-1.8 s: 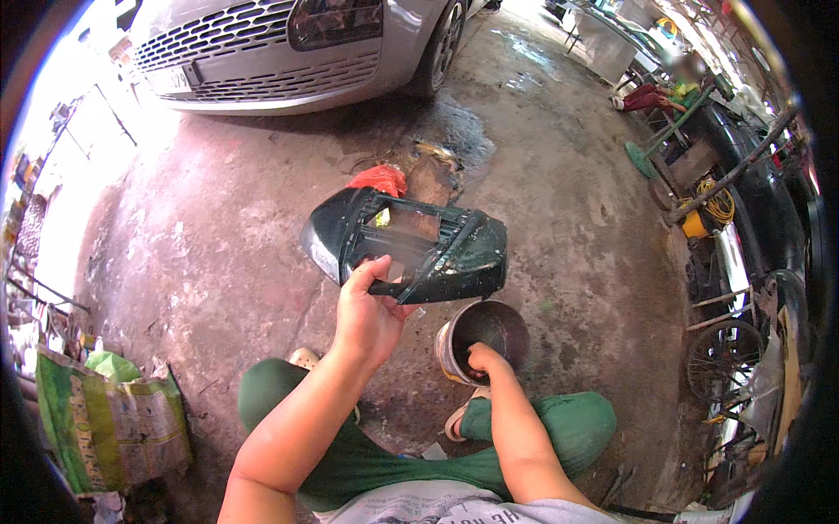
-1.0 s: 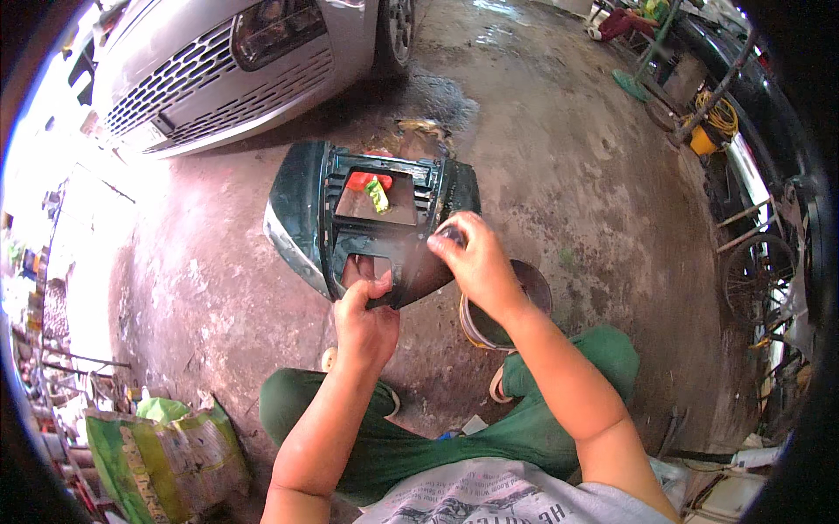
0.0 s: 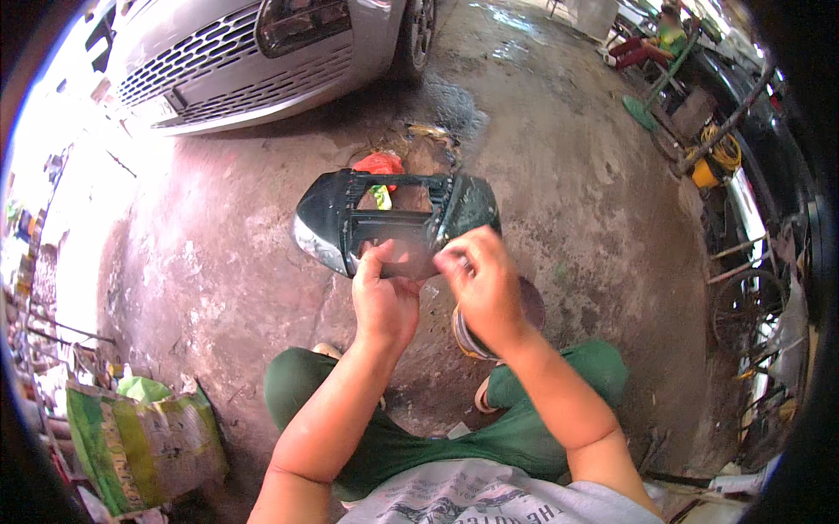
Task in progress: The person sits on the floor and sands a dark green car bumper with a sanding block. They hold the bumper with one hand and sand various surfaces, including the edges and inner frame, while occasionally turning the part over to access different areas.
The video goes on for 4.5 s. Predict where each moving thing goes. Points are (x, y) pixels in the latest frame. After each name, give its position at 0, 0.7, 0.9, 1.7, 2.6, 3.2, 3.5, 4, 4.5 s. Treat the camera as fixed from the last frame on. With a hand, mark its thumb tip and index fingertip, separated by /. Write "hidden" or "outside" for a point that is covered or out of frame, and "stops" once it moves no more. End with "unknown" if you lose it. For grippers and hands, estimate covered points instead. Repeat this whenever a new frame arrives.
dark green plastic bumper panel: (396, 225) (387, 246) (383, 250) (370, 246) (387, 240) (358, 219) (373, 216) (354, 217) (316, 212)
small dark sanding block: (461, 263) (470, 284) (481, 283) (461, 283) (498, 272) (434, 272) (446, 271) (478, 255) (471, 230)
left hand: (389, 245)/(388, 234) (383, 241)/(407, 237) (387, 244)/(408, 247) (383, 248)/(396, 250) (363, 248)/(399, 232) (367, 273)/(359, 230) (385, 284)/(366, 234) (412, 306)/(363, 247) (420, 316)/(349, 256)
right hand: (445, 255)/(455, 250) (457, 281)/(460, 275) (462, 281)/(466, 274) (445, 283)/(442, 275) (480, 269)/(486, 260) (423, 276)/(430, 265) (435, 276)/(446, 266) (457, 261)/(463, 267) (452, 244)/(467, 238)

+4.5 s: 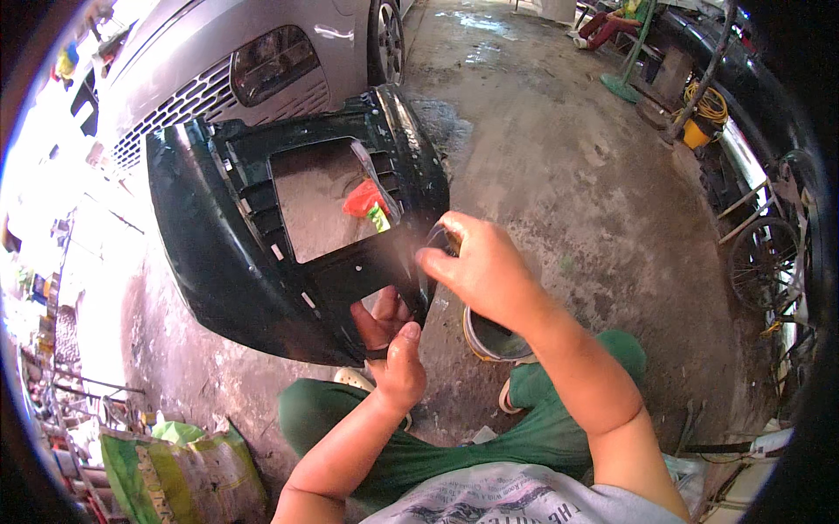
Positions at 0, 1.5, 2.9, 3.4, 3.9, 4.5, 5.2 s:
dark green plastic bumper panel: (302, 249) (252, 260) (323, 204) (358, 218) (419, 243) (470, 203) (618, 223)
small dark sanding block: (442, 241) (434, 269) (487, 92) (464, 245) (506, 243) (470, 252) (643, 195)
left hand: (408, 327)/(339, 282) (387, 326)/(305, 294) (417, 363)/(363, 294) (398, 320)/(362, 269) (388, 308)/(377, 271) (441, 315)/(421, 267) (500, 334)/(505, 308)
right hand: (425, 257)/(441, 248) (409, 272)/(421, 271) (464, 93)/(477, 99) (444, 250)/(456, 248) (483, 256)/(489, 247) (456, 260)/(461, 248) (631, 186)/(632, 188)

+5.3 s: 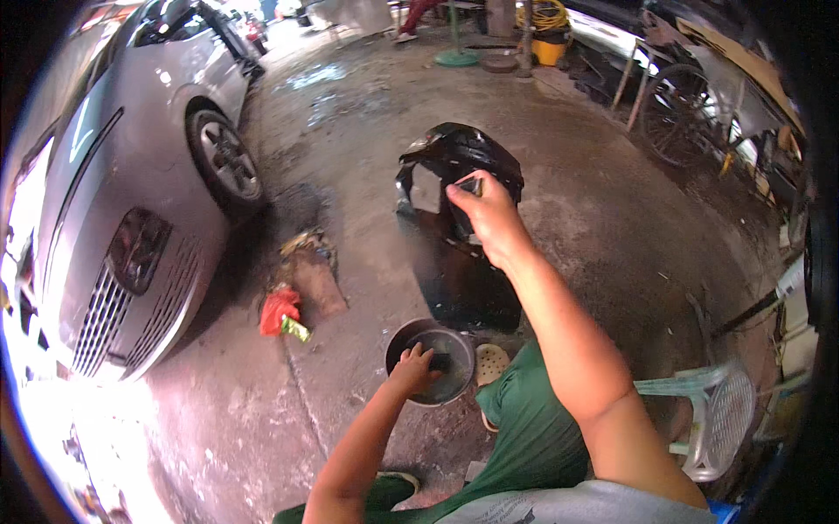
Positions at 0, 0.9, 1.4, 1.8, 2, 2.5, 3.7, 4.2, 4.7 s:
dark green plastic bumper panel: (459, 233) (449, 212) (463, 212) (433, 215) (429, 222) (449, 224) (303, 336) (289, 358) (289, 349)
small dark sanding block: (469, 187) (479, 186) (485, 188) (438, 179) (433, 180) (453, 183) (295, 341) (295, 382) (291, 386)
left hand: (438, 376)/(433, 350) (450, 378)/(443, 364) (451, 371)/(441, 361) (436, 380)/(420, 373) (434, 386)/(417, 373) (441, 437)/(424, 415) (218, 426)/(263, 373) (286, 428)/(286, 400) (293, 451)/(287, 403)
right hand: (448, 190)/(454, 188) (457, 184)/(464, 187) (461, 186)/(470, 188) (417, 177)/(428, 180) (415, 178)/(425, 179) (436, 179)/(445, 182) (283, 362)/(286, 344) (291, 404)/(292, 391) (289, 404)/(289, 391)

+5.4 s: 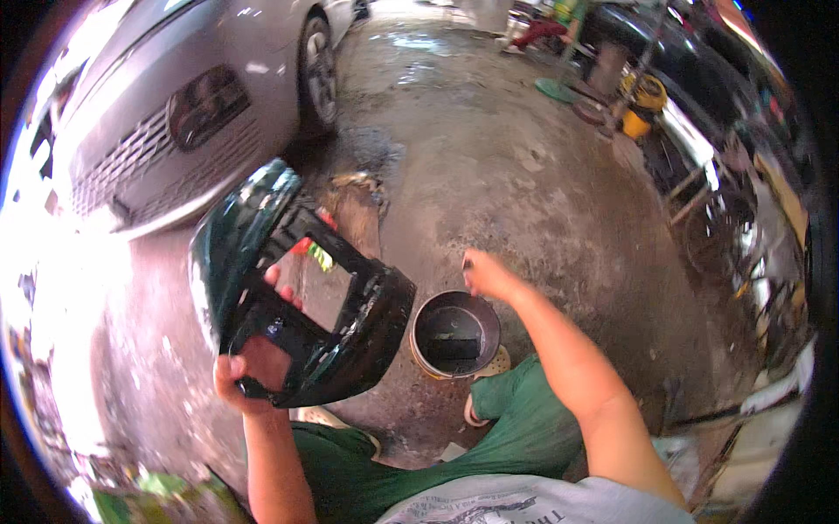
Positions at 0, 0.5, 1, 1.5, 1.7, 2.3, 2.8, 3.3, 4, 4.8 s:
dark green plastic bumper panel: (296, 295) (279, 298) (284, 331) (334, 316) (337, 317) (294, 316) (291, 308) (330, 311) (379, 324) (398, 327)
small dark sanding block: (468, 266) (447, 267) (420, 269) (415, 280) (413, 276) (386, 317) (386, 316) (423, 269) (450, 240) (475, 224)
left hand: (237, 361)/(255, 275) (337, 345)/(316, 278) (349, 360)/(318, 293) (408, 388)/(388, 325) (409, 389)/(389, 328) (385, 373)/(359, 315) (382, 374)/(362, 313) (403, 396)/(392, 337) (417, 438)/(428, 376) (428, 451)/(451, 396)
right hand: (466, 277)/(465, 271) (481, 343)/(478, 340) (414, 276)/(411, 276) (397, 284)/(399, 287) (396, 281)/(399, 282) (372, 333)/(377, 325) (375, 331)/(384, 323) (406, 272)/(415, 276) (437, 256)/(437, 243) (466, 237)/(471, 236)

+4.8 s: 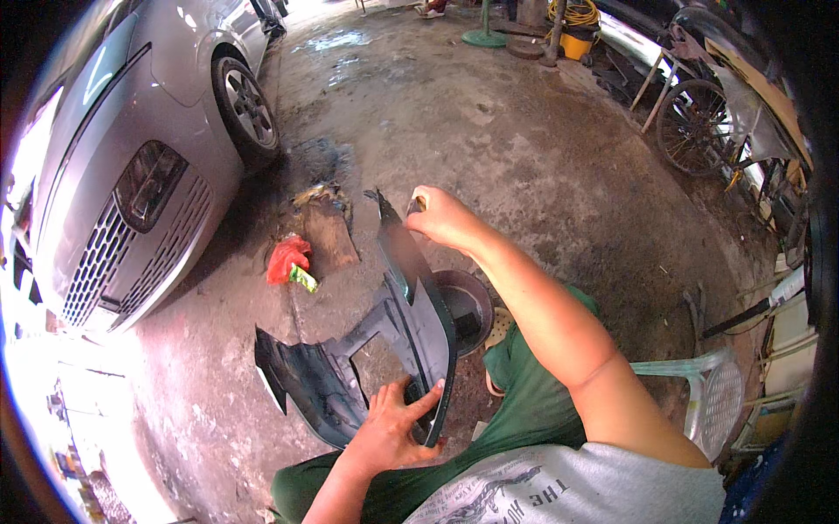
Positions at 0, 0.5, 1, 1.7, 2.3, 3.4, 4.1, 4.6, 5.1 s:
dark green plastic bumper panel: (370, 335) (376, 336) (366, 325) (300, 329) (276, 307) (239, 381) (330, 331) (296, 352) (276, 314)
left hand: (438, 445)/(443, 387) (442, 450)/(445, 392) (437, 437)/(432, 379) (403, 386)/(366, 344) (396, 377)/(369, 330) (195, 426)/(206, 395) (306, 385)/(328, 351) (311, 461)/(334, 380) (324, 424)/(324, 367)
right hand: (410, 223)/(415, 220) (414, 220)/(419, 215) (413, 204)/(406, 204) (345, 342)/(360, 328) (353, 310)/(359, 314) (363, 272)/(336, 253) (323, 173)/(290, 172) (273, 157)/(239, 157) (416, 242)/(413, 229)

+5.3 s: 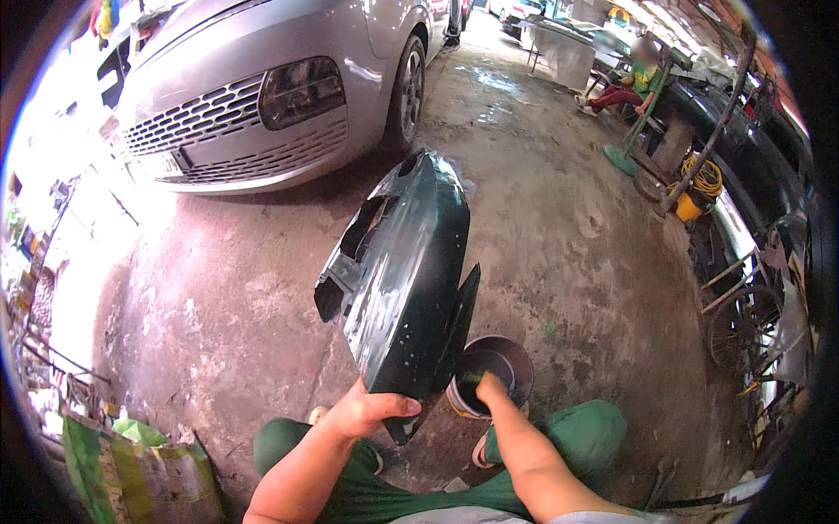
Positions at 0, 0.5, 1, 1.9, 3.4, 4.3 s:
dark green plastic bumper panel: (400, 288) (398, 275) (380, 249) (351, 256) (396, 317) (345, 264)
small dark sanding block: hidden (509, 298) (504, 306) (472, 327) stops
left hand: (413, 409)/(421, 368) (446, 409)/(447, 389) (449, 418)/(453, 400) (440, 412)/(446, 382) (405, 406)/(407, 354) (451, 410)/(452, 396)
right hand: (483, 385)/(485, 375) (499, 286)/(497, 286) (486, 300)/(484, 300) (455, 324)/(456, 325) (469, 334)/(476, 327) (458, 323)/(455, 307)

